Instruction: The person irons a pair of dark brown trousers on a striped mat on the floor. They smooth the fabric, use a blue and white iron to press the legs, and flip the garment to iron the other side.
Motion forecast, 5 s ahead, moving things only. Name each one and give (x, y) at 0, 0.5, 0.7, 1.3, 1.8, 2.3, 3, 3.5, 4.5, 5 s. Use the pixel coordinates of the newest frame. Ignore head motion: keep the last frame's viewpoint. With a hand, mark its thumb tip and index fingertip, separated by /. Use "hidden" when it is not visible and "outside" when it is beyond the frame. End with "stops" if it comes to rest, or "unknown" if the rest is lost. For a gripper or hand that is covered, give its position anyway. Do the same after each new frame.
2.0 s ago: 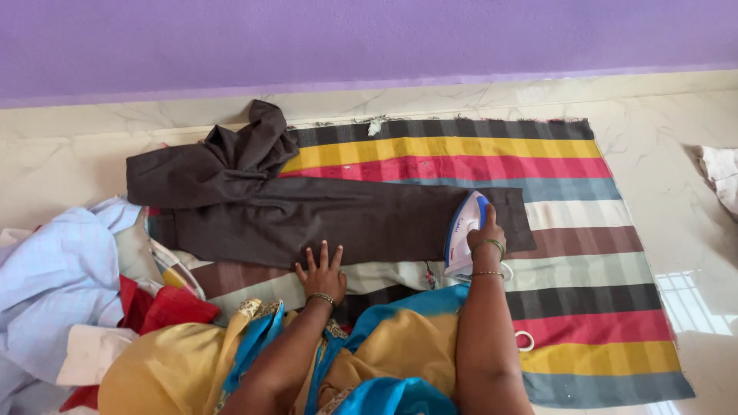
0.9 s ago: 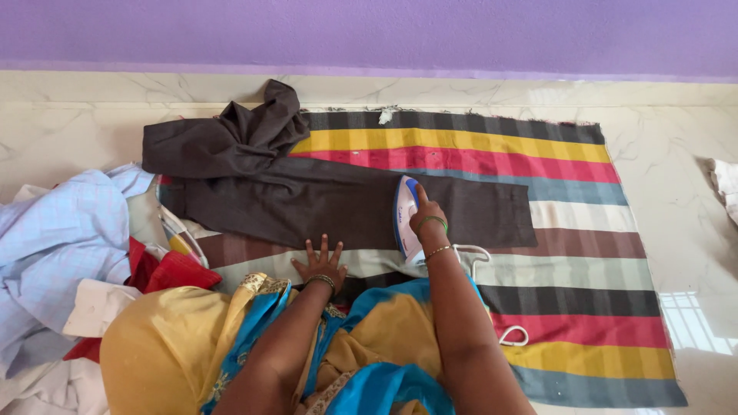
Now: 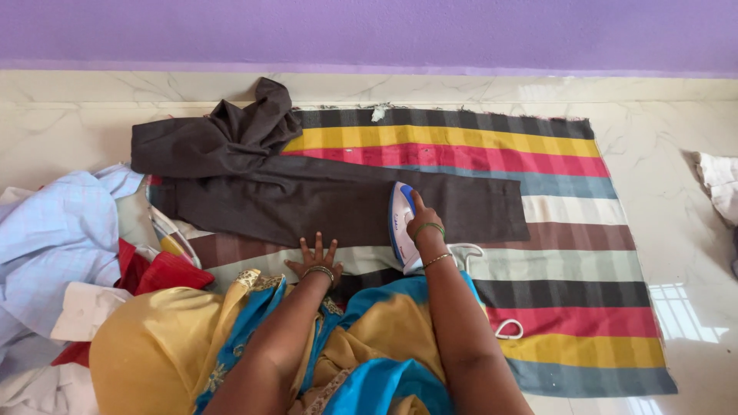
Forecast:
blue and white iron: (406, 227) (460, 223) (458, 222) (411, 224) (420, 214) (419, 231) (417, 222) (408, 223) (404, 222) (403, 211)
right hand: (410, 221)/(415, 188) (468, 214)/(487, 190) (468, 216)/(486, 191) (414, 217)/(424, 188) (423, 206)/(436, 178) (421, 224)/(433, 194) (419, 215)/(432, 186) (409, 214)/(420, 184) (406, 215)/(415, 183) (405, 204)/(415, 172)

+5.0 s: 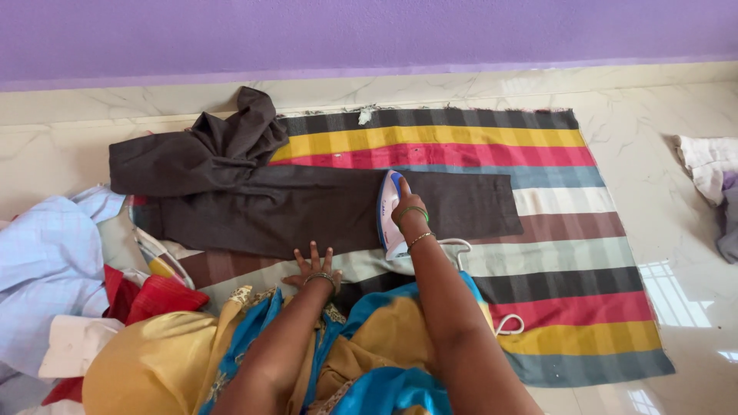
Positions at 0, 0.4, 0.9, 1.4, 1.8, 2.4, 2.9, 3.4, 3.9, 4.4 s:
blue and white iron: (394, 214) (391, 231) (393, 206) (411, 228) (431, 209) (418, 231) (429, 209) (424, 216) (421, 220) (426, 209)
right hand: (396, 207)/(404, 174) (394, 227)/(400, 193) (394, 198)/(402, 166) (412, 221)/(417, 188) (437, 198)/(452, 172) (420, 224)/(436, 194) (436, 197)/(451, 171) (427, 208)/(443, 178) (426, 210)/(440, 183) (431, 200)/(446, 172)

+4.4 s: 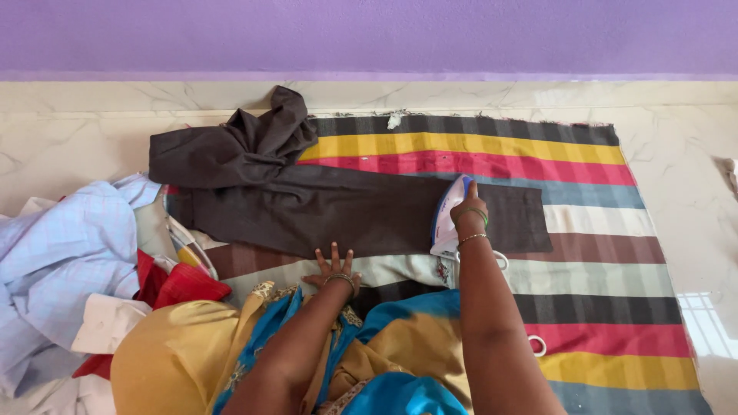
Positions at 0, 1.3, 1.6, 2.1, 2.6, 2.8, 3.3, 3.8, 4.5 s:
blue and white iron: (453, 216) (435, 241) (434, 232) (435, 218) (425, 241) (425, 229) (423, 222) (417, 234) (412, 231)
right hand: (459, 207)/(476, 179) (440, 235)/(453, 203) (440, 225)/(454, 193) (437, 207)/(453, 177) (428, 236)/(438, 202) (428, 219)/(438, 188) (423, 213)/(433, 182) (421, 229)/(426, 195) (414, 225)/(419, 193)

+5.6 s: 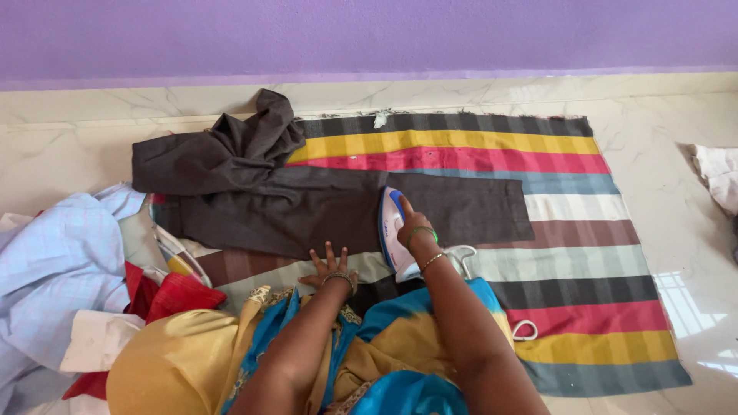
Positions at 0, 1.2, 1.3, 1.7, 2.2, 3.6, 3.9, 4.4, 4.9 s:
blue and white iron: (398, 233) (397, 242) (397, 242) (392, 220) (391, 233) (390, 238) (388, 218) (389, 234) (388, 224)
right hand: (402, 226)/(403, 194) (405, 238)/(399, 203) (406, 239)/(399, 204) (397, 213)/(395, 181) (400, 229)/(392, 194) (398, 235)/(391, 200) (393, 213)/(391, 180) (398, 231)/(392, 196) (391, 219)/(391, 186)

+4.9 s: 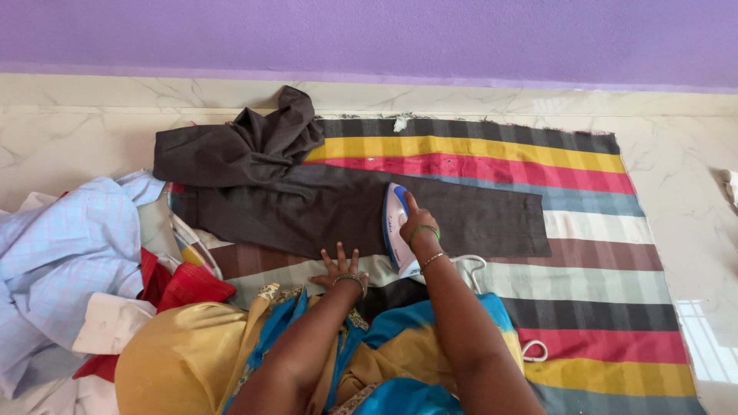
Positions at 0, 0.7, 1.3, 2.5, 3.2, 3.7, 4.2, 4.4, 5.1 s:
blue and white iron: (402, 228) (404, 247) (402, 216) (424, 231) (598, 277) (607, 337) (597, 326) stops
right hand: (406, 224)/(408, 190) (412, 244)/(409, 207) (405, 211)/(408, 176) (432, 225)/(444, 190) (594, 293)/(620, 297) (592, 326)/(628, 340) (586, 320)/(604, 321) (588, 330)/(622, 326) (590, 335)/(649, 341)

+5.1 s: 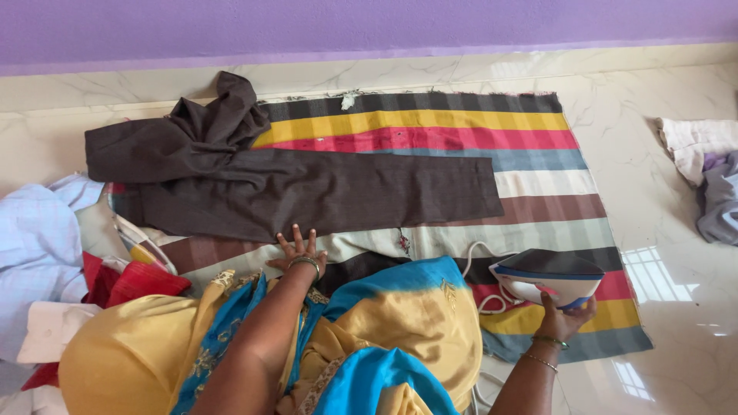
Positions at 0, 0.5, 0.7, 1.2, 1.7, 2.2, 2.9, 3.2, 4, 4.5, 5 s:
dark brown trousers: (276, 188) (276, 188) (276, 188) (277, 191) (304, 156) (350, 195) (330, 210) (318, 218) (350, 206) (345, 203) (349, 199)
left hand: (325, 254)/(313, 230) (318, 236)/(300, 217) (274, 205)/(246, 194) (178, 201)/(169, 224) (348, 216)/(342, 209) (310, 231)/(301, 214) (284, 195)/(296, 198) (237, 178)/(259, 186) (266, 203)/(268, 200) (257, 210)/(261, 195) (246, 204)/(250, 184)
right hand: (541, 290)/(591, 288) (501, 281)/(504, 280) (397, 234)/(401, 223) (356, 236)/(359, 227) (370, 215)/(372, 207) (383, 207)/(396, 203) (355, 287)/(326, 274) (341, 304)/(312, 300) (414, 231)/(414, 213) (434, 209)/(423, 202) (440, 209)/(430, 204)

